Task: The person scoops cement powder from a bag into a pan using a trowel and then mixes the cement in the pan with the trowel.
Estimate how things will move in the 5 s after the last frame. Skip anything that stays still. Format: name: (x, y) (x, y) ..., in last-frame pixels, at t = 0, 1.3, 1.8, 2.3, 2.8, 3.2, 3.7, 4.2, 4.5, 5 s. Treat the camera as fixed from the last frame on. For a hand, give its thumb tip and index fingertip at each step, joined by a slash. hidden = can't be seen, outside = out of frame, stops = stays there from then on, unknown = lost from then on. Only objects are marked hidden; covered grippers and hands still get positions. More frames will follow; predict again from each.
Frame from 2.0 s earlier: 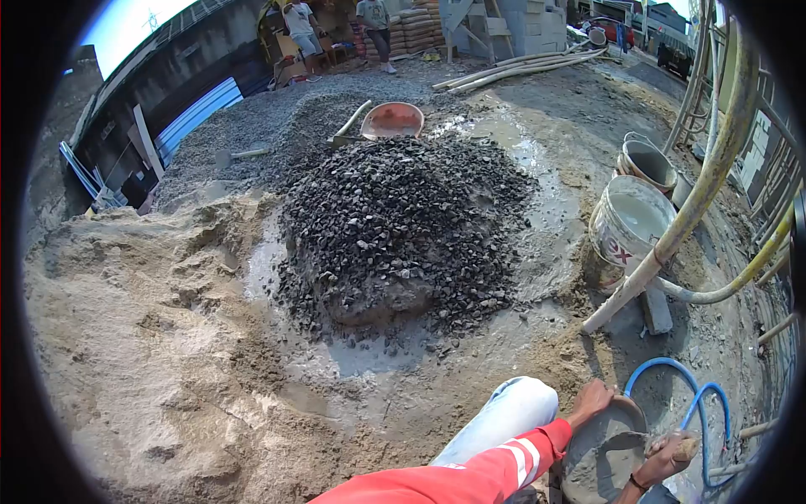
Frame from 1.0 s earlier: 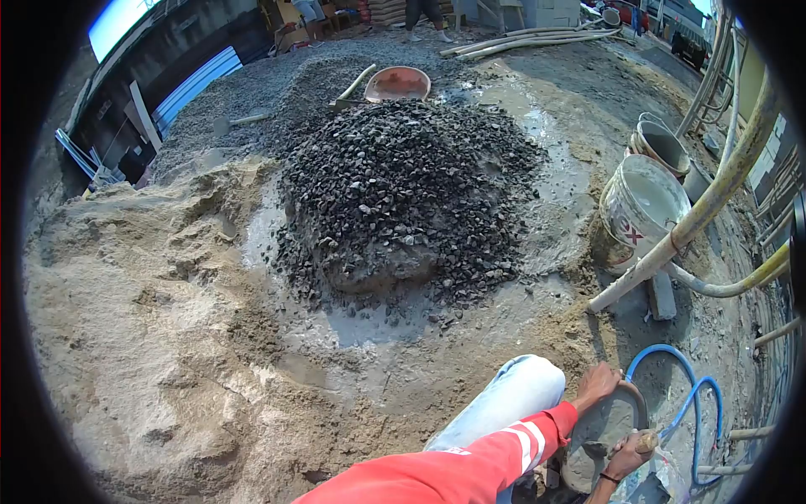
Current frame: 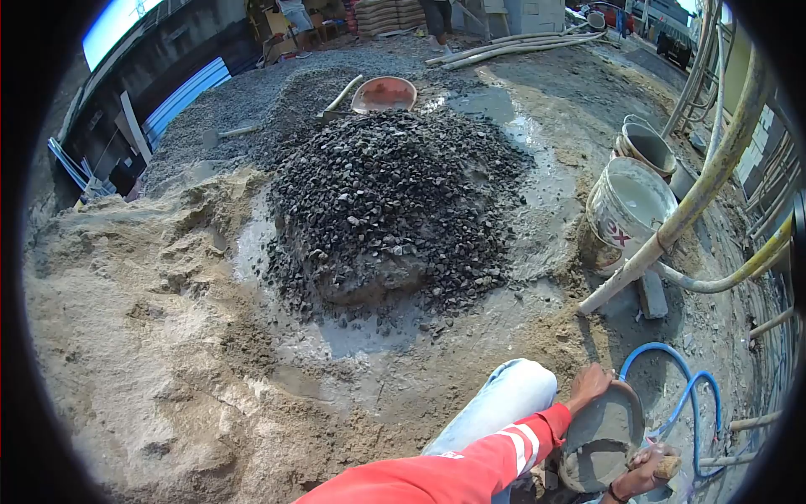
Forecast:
wooden-handled trowel: (633, 456) (648, 433) (644, 435) (618, 466) (638, 470) (639, 449) (630, 469) (621, 434) (641, 455) (615, 459)
right hand: (658, 443)/(659, 445) (668, 419)/(665, 426) (663, 416)/(661, 420) (634, 457)/(635, 462) (662, 462)/(660, 468) (657, 432)/(654, 437) (651, 464)/(648, 472) (637, 428)/(638, 431) (662, 450)/(663, 453) (632, 452)/(632, 458)

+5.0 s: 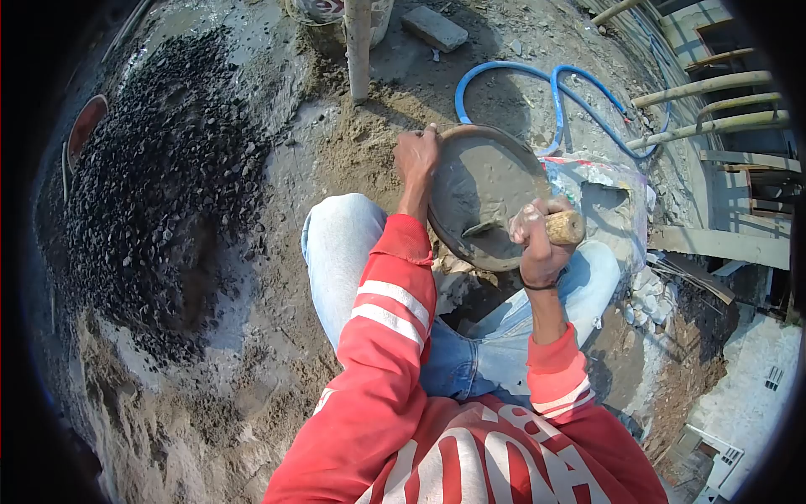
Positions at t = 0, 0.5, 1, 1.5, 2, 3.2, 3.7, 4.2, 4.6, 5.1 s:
wooden-handled trowel: (520, 228) (525, 221) (519, 215) (527, 197) (550, 207) (542, 260) (522, 197) (503, 231) (554, 188) (522, 182)
right hand: (537, 206)/(544, 213) (531, 194)/(536, 198) (524, 190)/(531, 198) (544, 168)/(545, 178) (575, 183)/(578, 190) (570, 248)/(576, 259) (538, 166)/(539, 172) (514, 210)/(522, 213) (578, 164)/(580, 171) (537, 145)/(538, 157)

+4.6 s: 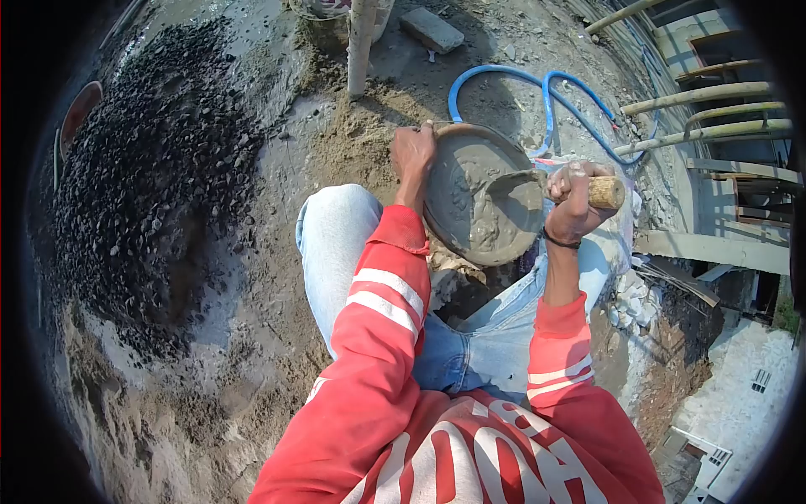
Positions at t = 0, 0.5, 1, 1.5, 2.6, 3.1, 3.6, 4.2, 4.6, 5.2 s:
wooden-handled trowel: (548, 183) (516, 177) (521, 213) (554, 243) (522, 221) (504, 145) (544, 165) (517, 242) (531, 240) (497, 140)
right hand: (571, 160)/(573, 167) (532, 143)/(532, 154) (532, 184)/(537, 193) (585, 242)/(590, 252) (536, 200)/(542, 207) (501, 120)/(504, 128) (555, 132)/(557, 142) (527, 221)/(534, 229) (547, 226)/(558, 226) (500, 116)/(503, 125)

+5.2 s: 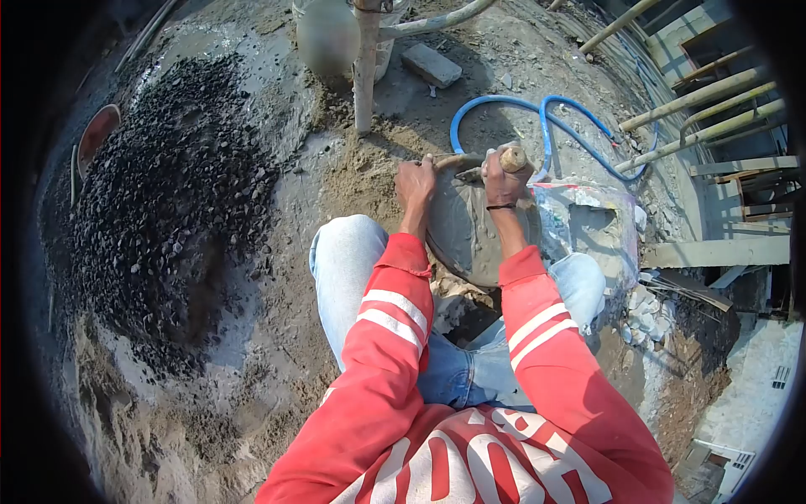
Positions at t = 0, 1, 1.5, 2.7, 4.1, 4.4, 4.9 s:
wooden-handled trowel: (490, 168) (532, 236) (535, 256) (527, 223) (519, 196) (509, 214) (508, 144)
right hand: (492, 146)/(494, 153) (533, 216)/(538, 221) (542, 246)/(543, 258) (532, 202)/(537, 210) (537, 176)/(544, 186) (512, 185)/(519, 195) (516, 113)/(520, 122)

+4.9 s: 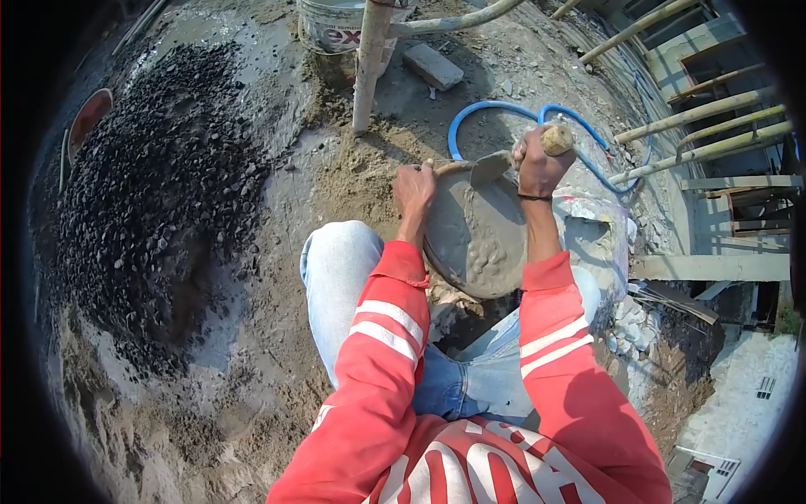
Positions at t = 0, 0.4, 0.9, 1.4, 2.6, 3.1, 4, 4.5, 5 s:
wooden-handled trowel: (518, 156) (502, 186) (526, 224) (516, 248) (494, 184) (467, 194) (513, 246) (563, 220) (520, 205)
right hand: (528, 125)/(532, 134) (492, 158)/(494, 163) (553, 200)/(557, 206) (533, 235)/(541, 239) (504, 156)/(510, 162) (449, 171)/(453, 171) (523, 222)/(529, 226) (570, 189)/(575, 203) (522, 183)/(526, 191)

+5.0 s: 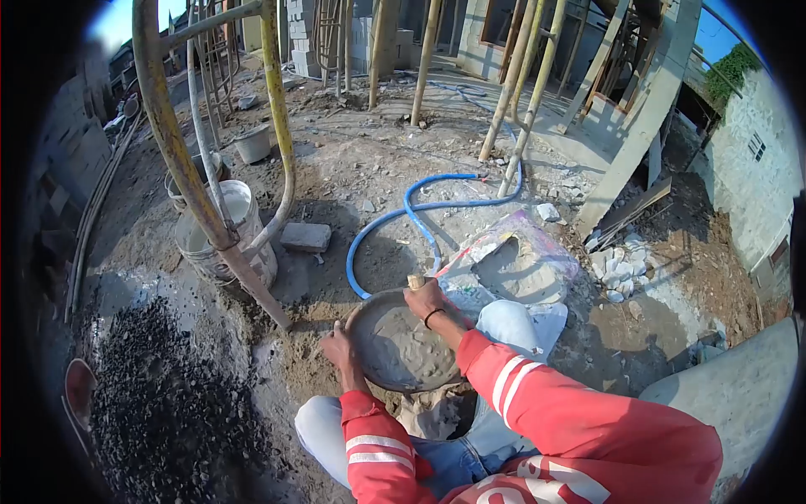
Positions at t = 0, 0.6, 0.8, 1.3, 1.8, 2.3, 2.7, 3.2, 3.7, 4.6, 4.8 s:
wooden-handled trowel: (418, 300) (415, 341) (420, 358) (429, 343) (403, 337) (396, 345) (421, 351) (373, 298) (378, 309) (408, 349) (403, 314)
right hand: (406, 284)/(415, 286) (409, 315)/(418, 318) (416, 343)/(424, 344) (427, 313)/(436, 315) (389, 313)/(396, 317) (388, 330)/(393, 330) (410, 338)/(417, 339) (361, 277)/(367, 278) (358, 299)/(361, 301) (399, 331)/(405, 329) (404, 297)/(408, 298)

